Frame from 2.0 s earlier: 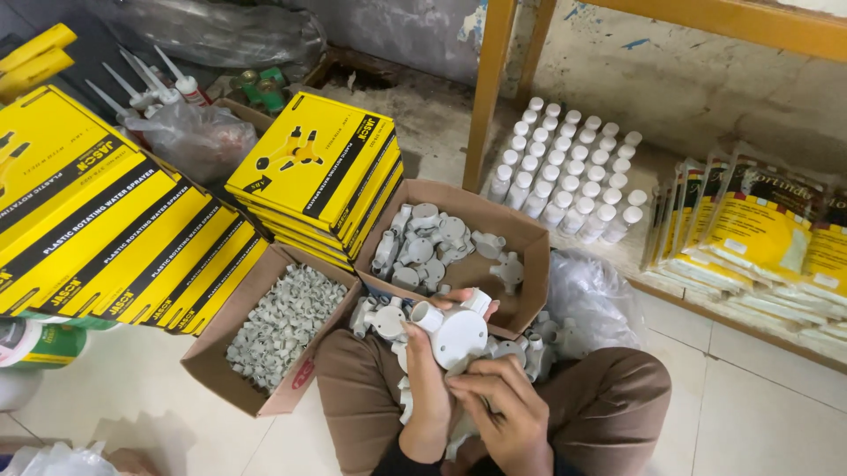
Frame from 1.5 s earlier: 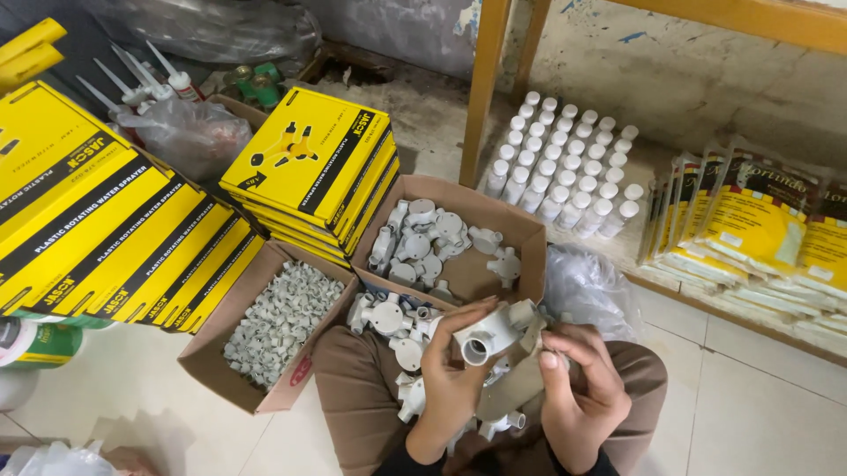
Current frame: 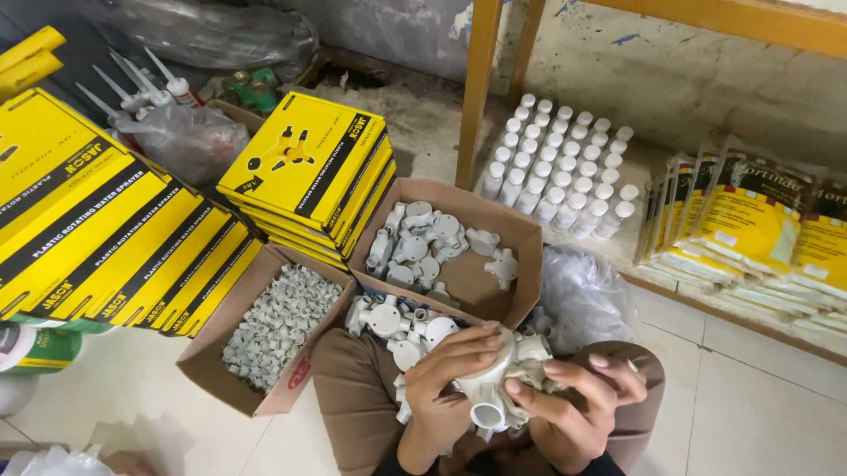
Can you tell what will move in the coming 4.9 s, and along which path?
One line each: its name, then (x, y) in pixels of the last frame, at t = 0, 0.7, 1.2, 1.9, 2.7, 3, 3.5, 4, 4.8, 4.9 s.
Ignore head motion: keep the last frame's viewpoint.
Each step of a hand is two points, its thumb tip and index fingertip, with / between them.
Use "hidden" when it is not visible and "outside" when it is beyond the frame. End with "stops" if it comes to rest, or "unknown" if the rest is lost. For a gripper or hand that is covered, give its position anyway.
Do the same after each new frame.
white round plastic junction box: (487, 377) (469, 345) (460, 356) (469, 370) (485, 344) (503, 347) (476, 341) (483, 347) (473, 365) (472, 363)
beige wiping cloth: (527, 364) (534, 369) (519, 340) (515, 353) (547, 373) (549, 373) (510, 354) (502, 376) (494, 370) (490, 363)
left hand: (508, 390)/(494, 357) (472, 363)/(445, 320) (485, 363)/(451, 342) (492, 372)/(454, 351) (478, 363)/(447, 296) (505, 369)/(509, 316) (474, 349)/(489, 325) (467, 362)/(485, 301) (442, 381)/(485, 313) (459, 381)/(486, 322)
right hand: (509, 385)/(510, 392) (551, 357)/(540, 330) (495, 372)/(499, 337) (522, 365)/(500, 347) (561, 345)/(565, 336) (546, 359)/(544, 353) (508, 372)/(494, 364) (502, 386)/(488, 384) (497, 378)/(490, 378) (497, 368)/(490, 363)

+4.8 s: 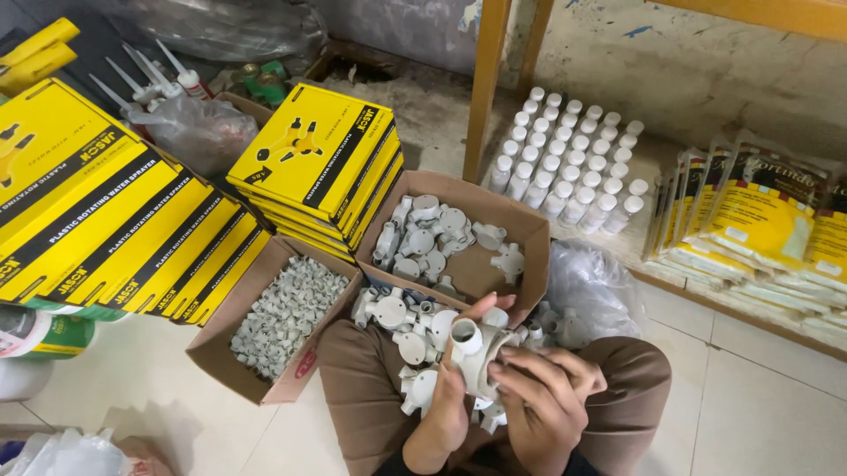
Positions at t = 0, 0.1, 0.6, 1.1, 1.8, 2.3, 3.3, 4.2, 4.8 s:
white round plastic junction box: (476, 354) (477, 352) (489, 351) (461, 346) (451, 373) (456, 357) (458, 363) (456, 351) (457, 345)
beige wiping cloth: (498, 361) (494, 353) (501, 360) (481, 376) (502, 356) (472, 384) (499, 347) (501, 336) (485, 387)
left hand: (446, 370)/(489, 304) (463, 369)/(491, 312) (453, 343)/(499, 323) (416, 341)/(452, 319) (425, 379)/(456, 357) (425, 357)/(457, 341) (434, 342)/(482, 340) (422, 330)/(465, 327) (426, 334)/(467, 323)
right hand: (501, 369)/(493, 369) (501, 358)/(494, 353) (492, 376)/(490, 372) (452, 403)/(467, 366) (495, 372)/(495, 359) (461, 394)/(466, 379) (493, 364)/(490, 349) (496, 348)/(491, 334) (490, 345)/(487, 328)

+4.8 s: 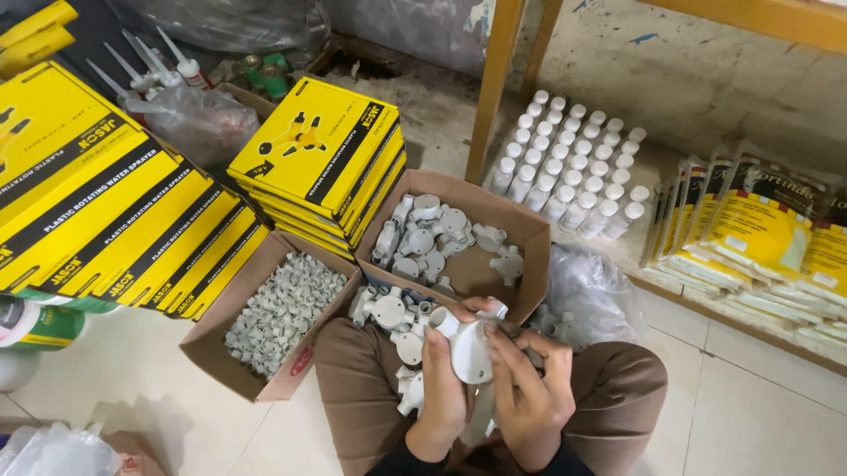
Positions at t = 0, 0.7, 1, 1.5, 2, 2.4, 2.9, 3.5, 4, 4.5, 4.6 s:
white round plastic junction box: (468, 348) (465, 349) (461, 347) (477, 347) (487, 356) (450, 339) (449, 355) (444, 351) stops
beige wiping cloth: (490, 390) (483, 403) (475, 379) (530, 354) (505, 382) (526, 372) (484, 406) (510, 333) (464, 314) (461, 294) (467, 289)
left hand: (431, 335)/(472, 325) (422, 342)/(462, 330) (412, 338)/(451, 329) (497, 361)/(474, 305) (505, 364)/(495, 325) (452, 331)/(437, 344) (452, 353)/(435, 335) (433, 275)/(433, 259) (435, 239)/(427, 241) (443, 226)/(434, 217) (446, 231)/(436, 223)
right hand: (495, 347)/(493, 331) (493, 359)/(496, 346) (473, 391)/(472, 374) (527, 350)/(530, 339) (530, 334)/(513, 325) (547, 334)/(535, 345) (480, 358)/(475, 356) (525, 266)/(516, 263) (455, 245)/(461, 245) (453, 234)/(451, 240) (456, 242)/(455, 244)

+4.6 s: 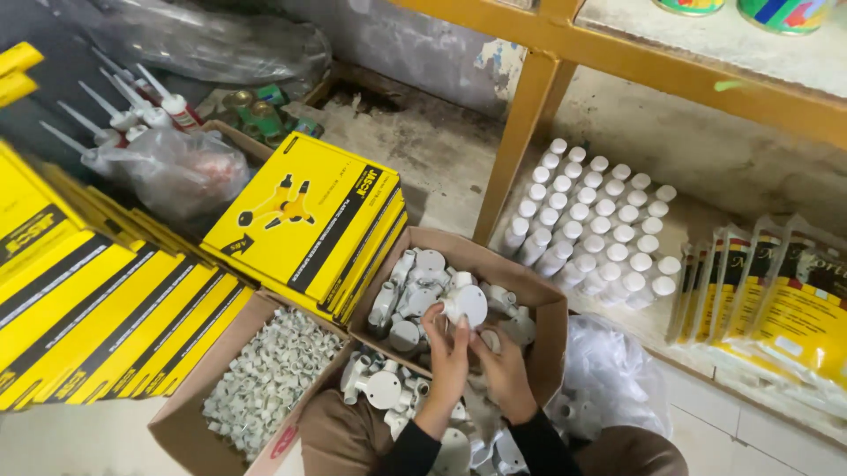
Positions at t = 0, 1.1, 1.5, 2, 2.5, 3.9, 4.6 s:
beige wiping cloth: (483, 390) outside outside outside outside outside outside
white round three-way junction box: (466, 305) outside outside outside outside outside outside
left hand: (461, 322)/(448, 307) outside outside outside outside outside outside
right hand: (471, 333)/(470, 329) outside outside outside outside outside outside

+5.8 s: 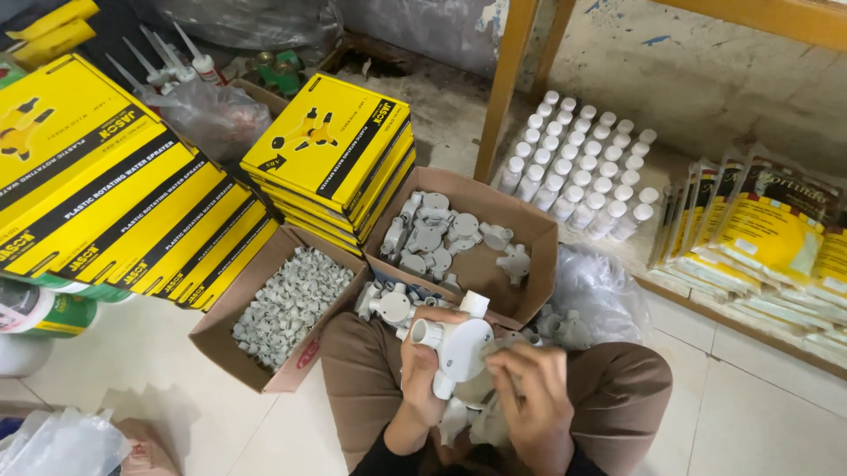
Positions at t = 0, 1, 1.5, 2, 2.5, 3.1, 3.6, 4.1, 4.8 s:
beige wiping cloth: (490, 383) (485, 370) (522, 396) (486, 375) (511, 383) (506, 383) (503, 394) (504, 386) (498, 387)
white round three-way junction box: (462, 348) (460, 340) (470, 326) (491, 337) (475, 356) (473, 352) (477, 357) (481, 357) (471, 353)
left hand: (419, 348)/(462, 322) (395, 329)/(461, 315) (468, 328)/(443, 278) (468, 337)/(471, 317) (438, 340)/(477, 319) (436, 326)/(477, 316) (442, 331)/(485, 325) (445, 333)/(496, 325) (429, 332)/(474, 322)
right hand: (495, 367)/(493, 357) (479, 374)/(478, 367) (512, 385)/(514, 380) (491, 371)/(485, 369) (514, 343)/(512, 343) (505, 349)/(505, 341) (504, 350)/(503, 345) (508, 357)/(505, 352) (495, 364)/(494, 358)

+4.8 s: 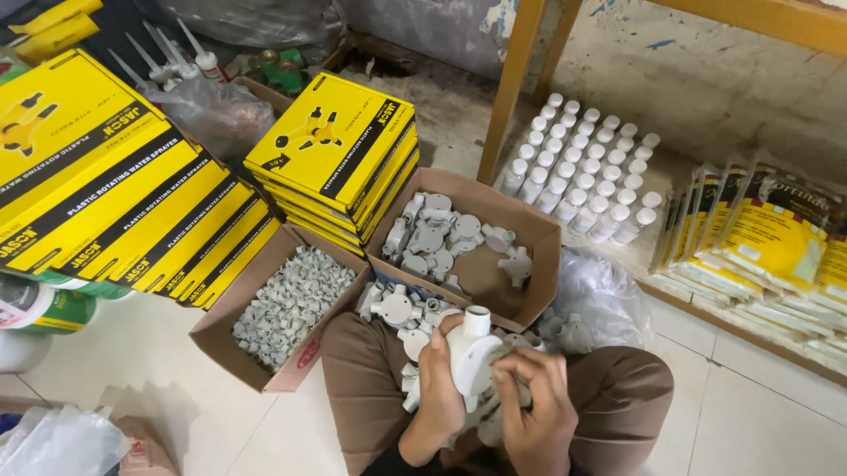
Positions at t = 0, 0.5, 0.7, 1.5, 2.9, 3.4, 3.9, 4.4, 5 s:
beige wiping cloth: (503, 391) (505, 399) (509, 405) (534, 374) (511, 391) (516, 388) (520, 337) (510, 344) (496, 345)
white round three-way junction box: (475, 357) (485, 366) (482, 359) (478, 333) (486, 366) (486, 335) (506, 373) (494, 359) (479, 361)
left hand: (433, 335)/(478, 326) (452, 352)/(501, 335) (435, 351)/(475, 325) (473, 342)/(474, 304) (511, 386)/(476, 347) (493, 346)/(478, 313) (512, 383)/(508, 350) (499, 359)/(500, 337) (497, 365)/(491, 339)
right hand: (500, 368)/(499, 362) (520, 374)/(517, 370) (501, 387)/(501, 385) (556, 363)/(552, 360) (527, 344)/(523, 337) (544, 360)/(541, 356) (534, 337)/(531, 333) (530, 353)/(526, 350) (491, 366)/(494, 354)

